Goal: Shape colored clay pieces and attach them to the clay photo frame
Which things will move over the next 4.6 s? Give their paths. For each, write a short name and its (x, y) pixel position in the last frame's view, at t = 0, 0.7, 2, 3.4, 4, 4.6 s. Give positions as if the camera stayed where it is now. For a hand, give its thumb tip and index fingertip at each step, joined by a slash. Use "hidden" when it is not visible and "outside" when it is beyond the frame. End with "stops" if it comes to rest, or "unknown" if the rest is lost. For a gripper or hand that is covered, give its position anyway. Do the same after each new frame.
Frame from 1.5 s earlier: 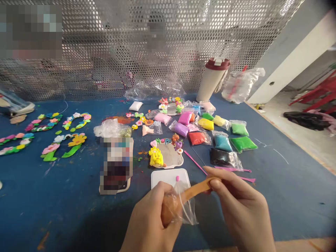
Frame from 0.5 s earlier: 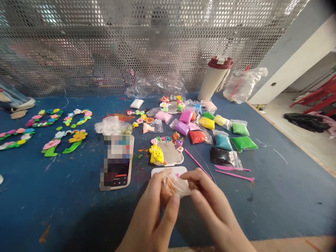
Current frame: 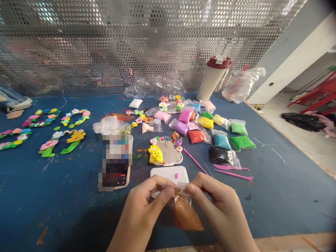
clear bag of brown clay: (184, 211) (184, 223) (177, 228) (157, 109) stops
left hand: (174, 185)/(178, 191) (177, 192)/(178, 207) (168, 195)/(170, 209) (160, 189)/(168, 194) (162, 190)/(169, 196) (168, 192)/(173, 195)
right hand: (186, 184)/(192, 204) (185, 189)/(191, 207) (181, 197)/(184, 211) (172, 135)/(173, 131) (173, 131)/(173, 132) (179, 178)/(182, 177)

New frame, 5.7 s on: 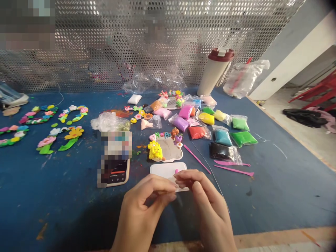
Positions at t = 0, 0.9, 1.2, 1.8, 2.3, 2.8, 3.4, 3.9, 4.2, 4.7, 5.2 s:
small piece of brown clay: hidden (169, 214) (171, 194) (177, 188) (191, 154) (178, 149) (177, 151) (179, 150) (180, 151) stops
left hand: (177, 191)/(178, 196) (178, 193)/(174, 219) (184, 195)/(175, 188) (171, 191)/(179, 192) (176, 145)/(179, 133) (156, 128)/(155, 139) (163, 152)/(164, 161) (168, 172)/(174, 182) (171, 174)/(175, 182) (175, 165)/(185, 156) (170, 168)/(177, 158)
right hand: (192, 183)/(179, 179) (197, 174)/(182, 180) (182, 209)/(178, 182) (183, 197)/(178, 188) (200, 163)/(194, 158) (186, 159)/(179, 152) (181, 158)/(175, 152) (188, 153)/(182, 150) (187, 151)/(180, 150) (192, 150)/(178, 151) (194, 150)/(178, 152)

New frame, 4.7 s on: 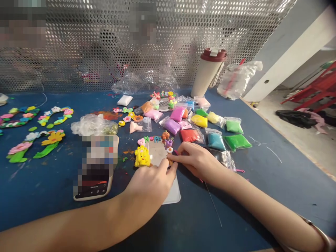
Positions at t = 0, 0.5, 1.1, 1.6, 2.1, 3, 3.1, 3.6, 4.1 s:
left hand: (163, 173)/(174, 163) (157, 177)/(166, 166) (167, 186)/(170, 175) (168, 178)/(166, 163) (180, 190)/(168, 163) (180, 189)/(167, 162) (179, 189)/(166, 163) (196, 224)/(175, 227) (191, 223)/(178, 233)
right hand: (181, 157)/(167, 158) (184, 157)/(167, 159) (183, 162)/(165, 161) (184, 166)/(165, 165) (181, 163)/(168, 160) (183, 162)/(168, 158) (182, 162)/(168, 158) (174, 163)/(166, 159) (168, 165)/(164, 165)

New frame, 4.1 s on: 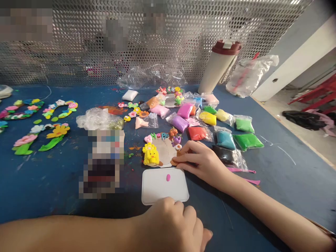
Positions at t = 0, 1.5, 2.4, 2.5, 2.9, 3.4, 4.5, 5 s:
left hand: (203, 224)/(188, 234) (195, 218)/(185, 221) stops
right hand: (177, 163)/(172, 162) (173, 163)/(172, 163) (178, 175)/(168, 165) (178, 174)/(168, 164) (179, 174)/(169, 164) (175, 175)/(165, 164) (183, 168)/(170, 161) (183, 172)/(171, 163)

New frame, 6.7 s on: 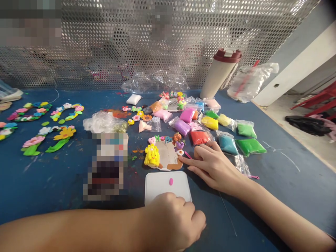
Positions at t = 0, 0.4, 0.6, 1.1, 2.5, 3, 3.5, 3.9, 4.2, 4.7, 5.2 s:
left hand: (201, 223)/(190, 226) (201, 224)/(190, 226) (201, 224)/(190, 225) (202, 223)/(190, 225) (203, 224)/(190, 226) (203, 225)/(191, 225) (192, 225)/(184, 215) (161, 191)/(163, 173) (161, 187)/(164, 170) (159, 184)/(162, 171) (156, 183)/(160, 170)
right hand: (190, 165)/(178, 158) (189, 167)/(178, 161) (188, 169)/(177, 162) (187, 172)/(177, 166) (190, 175)/(179, 168) (182, 174)/(171, 168) (185, 161)/(173, 153) (181, 163)/(175, 165) (177, 165)/(171, 166) (177, 168)/(168, 168) (180, 182)/(171, 182)

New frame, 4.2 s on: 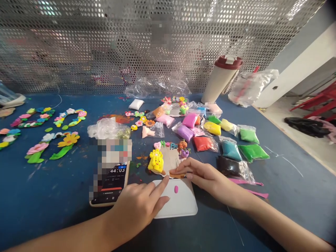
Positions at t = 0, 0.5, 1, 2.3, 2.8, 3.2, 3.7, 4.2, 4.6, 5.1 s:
left hand: (168, 197)/(169, 179) (166, 194)/(168, 179) (163, 192)/(166, 178) (163, 190)/(168, 179) (162, 191)/(167, 179) (163, 190)/(168, 180) (166, 192)/(170, 177) (168, 192)/(174, 177) (171, 194)/(174, 181) (169, 194)/(173, 181)
right hand: (184, 174)/(177, 175) (183, 176)/(174, 176) (187, 191)/(178, 191) (184, 187)/(172, 179) (183, 184)/(170, 175) (181, 189)/(167, 175) (193, 190)/(178, 183) (193, 174)/(181, 177) (188, 167)/(178, 173) (188, 174)/(176, 173)

